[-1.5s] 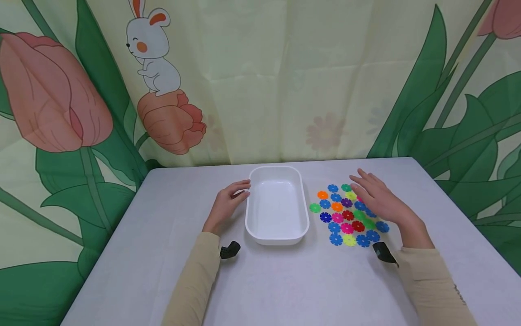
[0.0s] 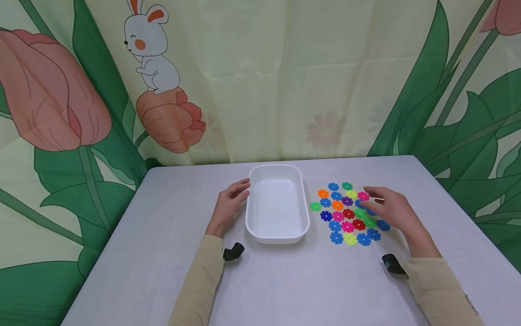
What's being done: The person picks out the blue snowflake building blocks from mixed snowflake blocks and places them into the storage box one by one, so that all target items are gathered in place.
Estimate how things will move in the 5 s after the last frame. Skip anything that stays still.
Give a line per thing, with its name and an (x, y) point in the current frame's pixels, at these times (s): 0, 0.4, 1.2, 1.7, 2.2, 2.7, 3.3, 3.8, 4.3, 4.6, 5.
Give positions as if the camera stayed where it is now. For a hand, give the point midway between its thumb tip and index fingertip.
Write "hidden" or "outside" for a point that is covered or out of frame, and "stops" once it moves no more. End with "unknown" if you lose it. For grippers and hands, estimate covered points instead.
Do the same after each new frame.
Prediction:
blue snowflake block: (383, 225) (383, 225) (383, 224) (384, 223) (385, 225) (385, 225) (374, 215) (353, 205) (331, 190) (318, 181) (305, 176)
right hand: (366, 198) (380, 214) (384, 227) (385, 228) (385, 228) (385, 229) (374, 221) (354, 210) (332, 194) (320, 183) (307, 178)

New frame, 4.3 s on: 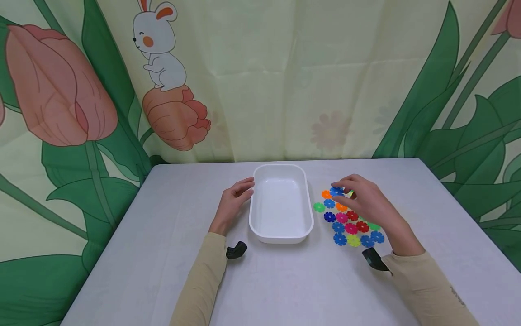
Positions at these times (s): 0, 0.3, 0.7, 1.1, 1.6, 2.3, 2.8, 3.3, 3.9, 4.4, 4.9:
blue snowflake block: (336, 191) (323, 182) (310, 177) (300, 170) (285, 164) (268, 170) (265, 179) (267, 184) (268, 187) (268, 186) (264, 187)
right hand: (337, 195) (325, 184) (311, 178) (302, 172) (286, 164) (268, 170) (266, 179) (267, 186) stops

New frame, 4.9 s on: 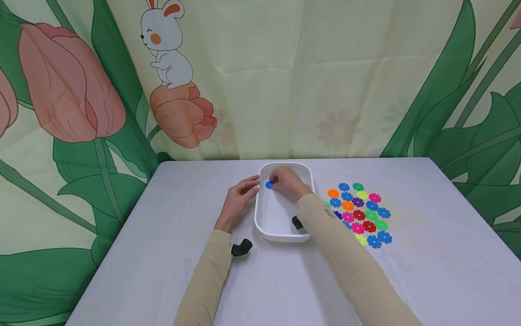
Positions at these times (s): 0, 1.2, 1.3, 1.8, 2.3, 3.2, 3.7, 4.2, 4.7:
right hand: (273, 185) (272, 185) (272, 185) (273, 184) (276, 177) (333, 183) (372, 202) (391, 225) (392, 240)

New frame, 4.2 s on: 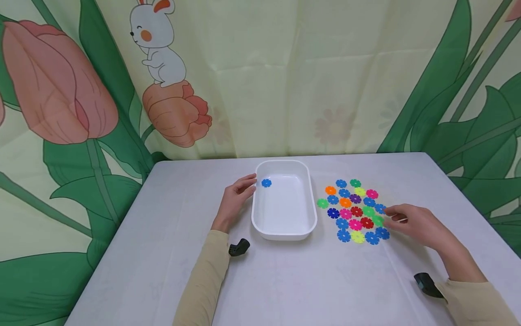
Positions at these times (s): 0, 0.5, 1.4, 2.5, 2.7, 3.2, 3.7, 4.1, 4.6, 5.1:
blue snowflake block: (383, 233) (383, 233) (383, 233) (386, 233) (386, 233) (387, 235) (386, 227) (377, 216) (360, 202) (338, 185)
right hand: (388, 221) (389, 236) (386, 236) (387, 238) (386, 238) (386, 239) (388, 231) (380, 220) (362, 207) (340, 188)

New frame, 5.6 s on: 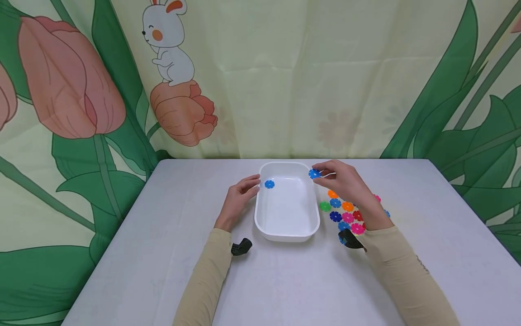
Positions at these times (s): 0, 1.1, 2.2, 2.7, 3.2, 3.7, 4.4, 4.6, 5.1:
blue snowflake block: (314, 174) (287, 167) (280, 178) (281, 182) stops
right hand: (318, 175) (290, 168) (284, 179) (284, 182) stops

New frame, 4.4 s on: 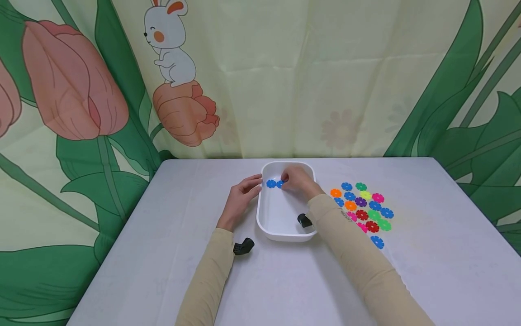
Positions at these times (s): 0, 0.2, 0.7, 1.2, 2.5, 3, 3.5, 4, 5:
right hand: (285, 184) (285, 184) (286, 182) (286, 181) (314, 170) (340, 185) (358, 208) (378, 233) (383, 240)

